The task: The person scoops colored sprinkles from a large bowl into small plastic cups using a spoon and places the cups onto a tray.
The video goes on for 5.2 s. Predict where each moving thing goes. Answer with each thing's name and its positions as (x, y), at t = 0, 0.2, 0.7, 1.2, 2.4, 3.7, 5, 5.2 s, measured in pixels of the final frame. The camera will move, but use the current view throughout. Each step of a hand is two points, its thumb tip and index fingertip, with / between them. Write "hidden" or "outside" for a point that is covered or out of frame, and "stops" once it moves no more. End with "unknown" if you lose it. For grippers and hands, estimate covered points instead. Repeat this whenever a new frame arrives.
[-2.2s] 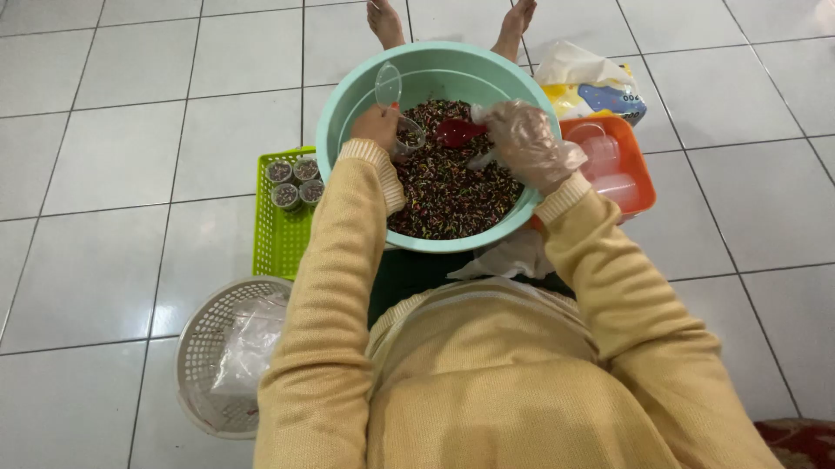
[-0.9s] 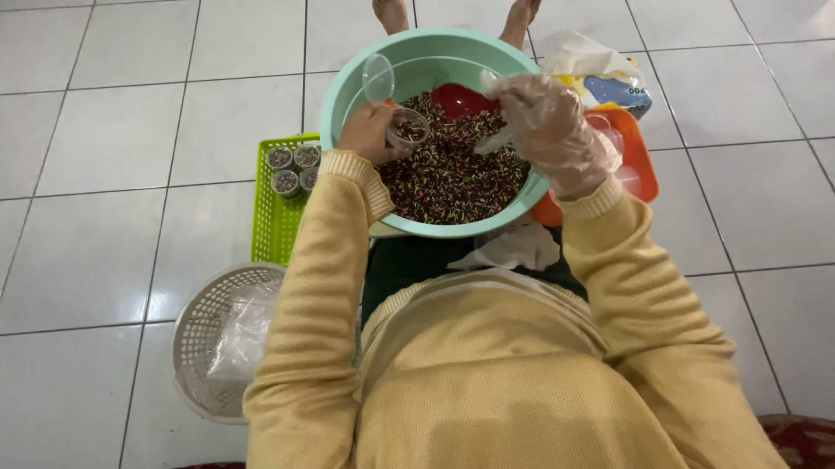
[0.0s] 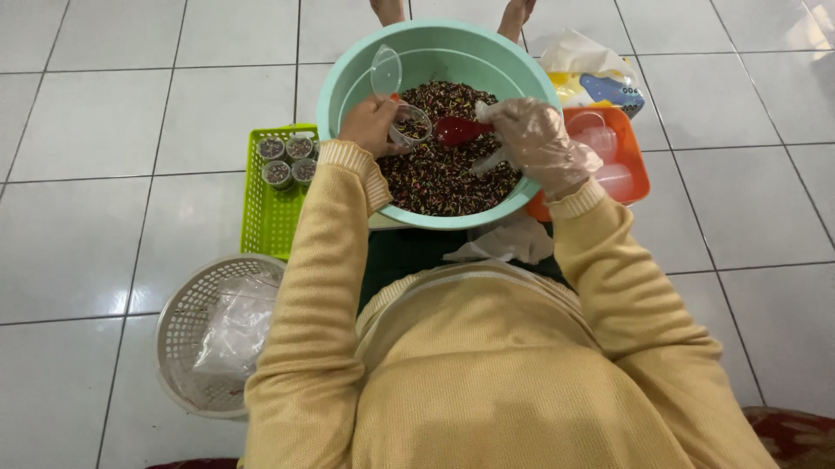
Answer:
red plastic spoon: (459, 130) (465, 109) (464, 128) (464, 127) (459, 134) (460, 131) (460, 108) (435, 101)
right hand: (479, 78)/(474, 82) (494, 80)/(490, 92) (503, 106)/(486, 124) (500, 115)/(484, 113) (495, 113)/(485, 125) (496, 105)/(486, 102) (504, 112)/(502, 101) (479, 88)/(466, 91)

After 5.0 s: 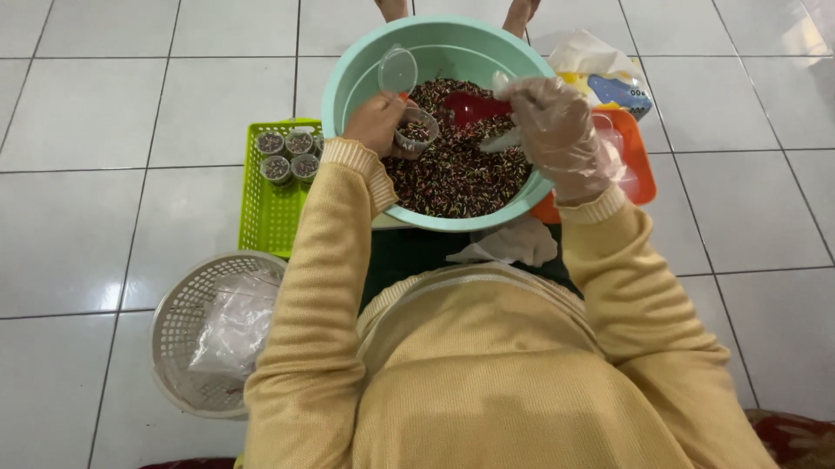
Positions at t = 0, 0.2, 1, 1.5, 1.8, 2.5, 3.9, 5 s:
red plastic spoon: (471, 108) (447, 101) (462, 130) (450, 95) (463, 140) (446, 104) (458, 95) (448, 93)
right hand: (516, 113)/(515, 102) (492, 88)/(478, 91) (531, 158)/(526, 103) (499, 88)/(491, 87) (494, 124)/(480, 125) (495, 91)/(482, 89) (510, 85)/(500, 83) (497, 91)/(483, 78)

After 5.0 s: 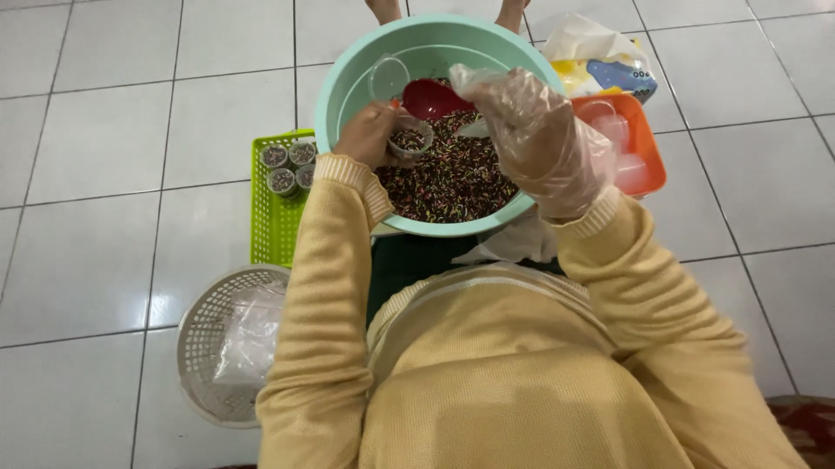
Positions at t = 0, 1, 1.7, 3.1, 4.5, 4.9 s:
red plastic spoon: (433, 99) (462, 105) (460, 127) (459, 124) (462, 142) (465, 110)
right hand: (484, 92)/(468, 80) (506, 88)/(496, 99) (499, 125)/(492, 101) (487, 123)/(481, 102) (489, 118)/(481, 125) (520, 88)/(505, 93)

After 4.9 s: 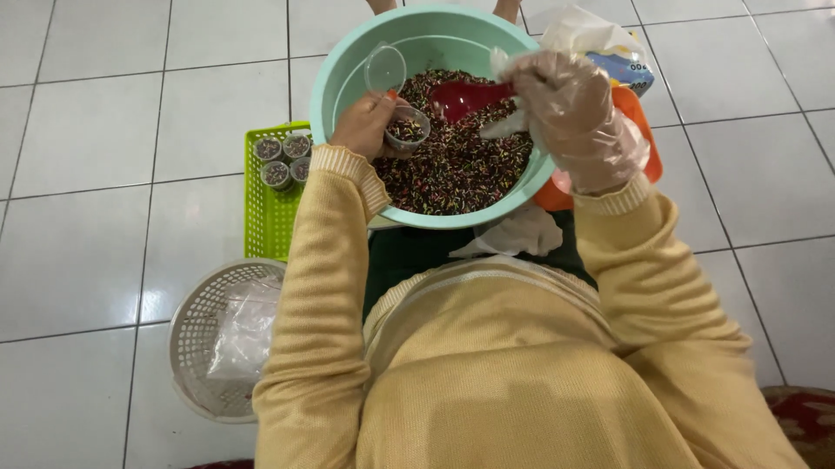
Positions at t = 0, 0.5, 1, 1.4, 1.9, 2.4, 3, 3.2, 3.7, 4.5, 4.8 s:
red plastic spoon: (463, 100) (455, 118) (464, 122) (463, 131) (464, 106) (454, 98) (454, 135) (455, 112) (460, 108) (466, 107) (445, 85)
right hand: (518, 79)/(503, 83) (493, 100)/(480, 103) (503, 103)/(484, 99) (487, 111)/(478, 118) (523, 90)/(503, 84) (500, 79)/(486, 87) (522, 121)/(506, 107) (514, 97)/(497, 102) (503, 87)/(492, 101) (513, 92)/(503, 104) (492, 90)/(475, 72)

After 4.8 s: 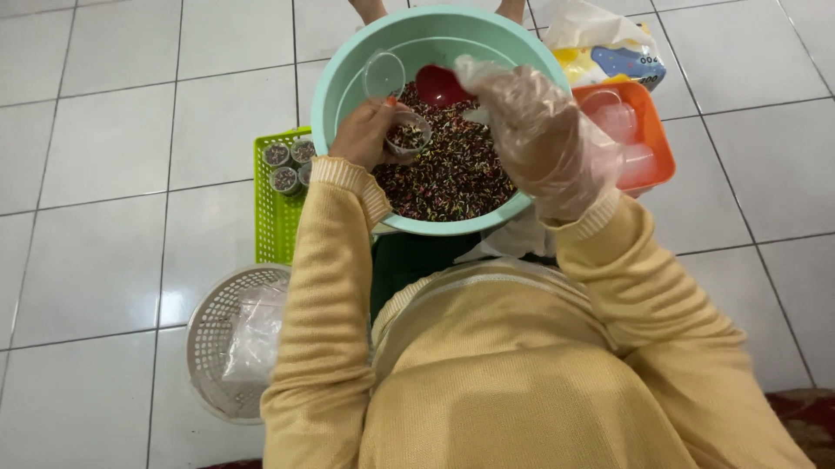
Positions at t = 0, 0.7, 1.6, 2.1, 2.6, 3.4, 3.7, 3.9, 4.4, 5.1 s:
red plastic spoon: (442, 87) (458, 125) (427, 105) (458, 135) (465, 105) (464, 141) (465, 123) (464, 95) (458, 120) (463, 102)
right hand: (492, 91)/(472, 74) (512, 115)/(507, 103) (485, 90)/(475, 87) (486, 121)/(477, 121) (513, 89)/(499, 96) (502, 117)/(493, 122) (513, 104)/(507, 112) (512, 77)/(503, 86) (493, 98)/(479, 99) (518, 75)/(507, 84)

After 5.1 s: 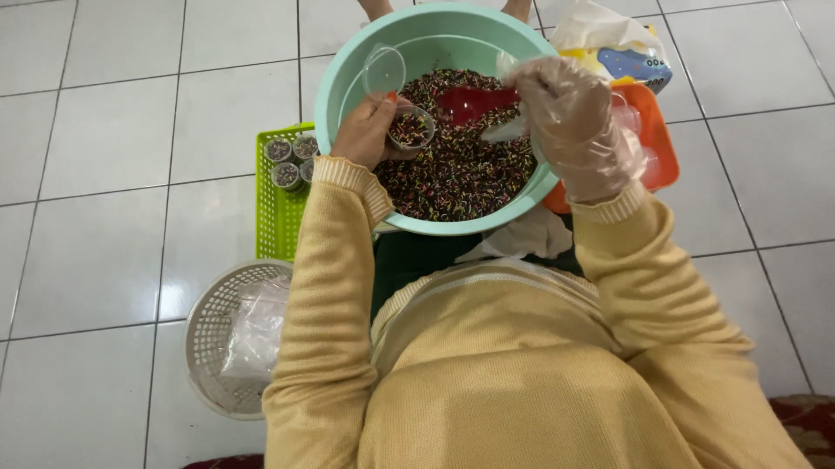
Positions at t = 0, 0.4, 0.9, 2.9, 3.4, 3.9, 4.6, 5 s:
red plastic spoon: (468, 104) (455, 87) (462, 128) (458, 94) (464, 127) (463, 121) (457, 111) (459, 132)
right hand: (524, 78)/(512, 87) (510, 73)/(500, 70) (503, 112)/(490, 101) (520, 66)/(506, 73) (497, 100)/(487, 109) (510, 92)/(505, 108) (496, 91)/(492, 101) (525, 142)/(514, 106)

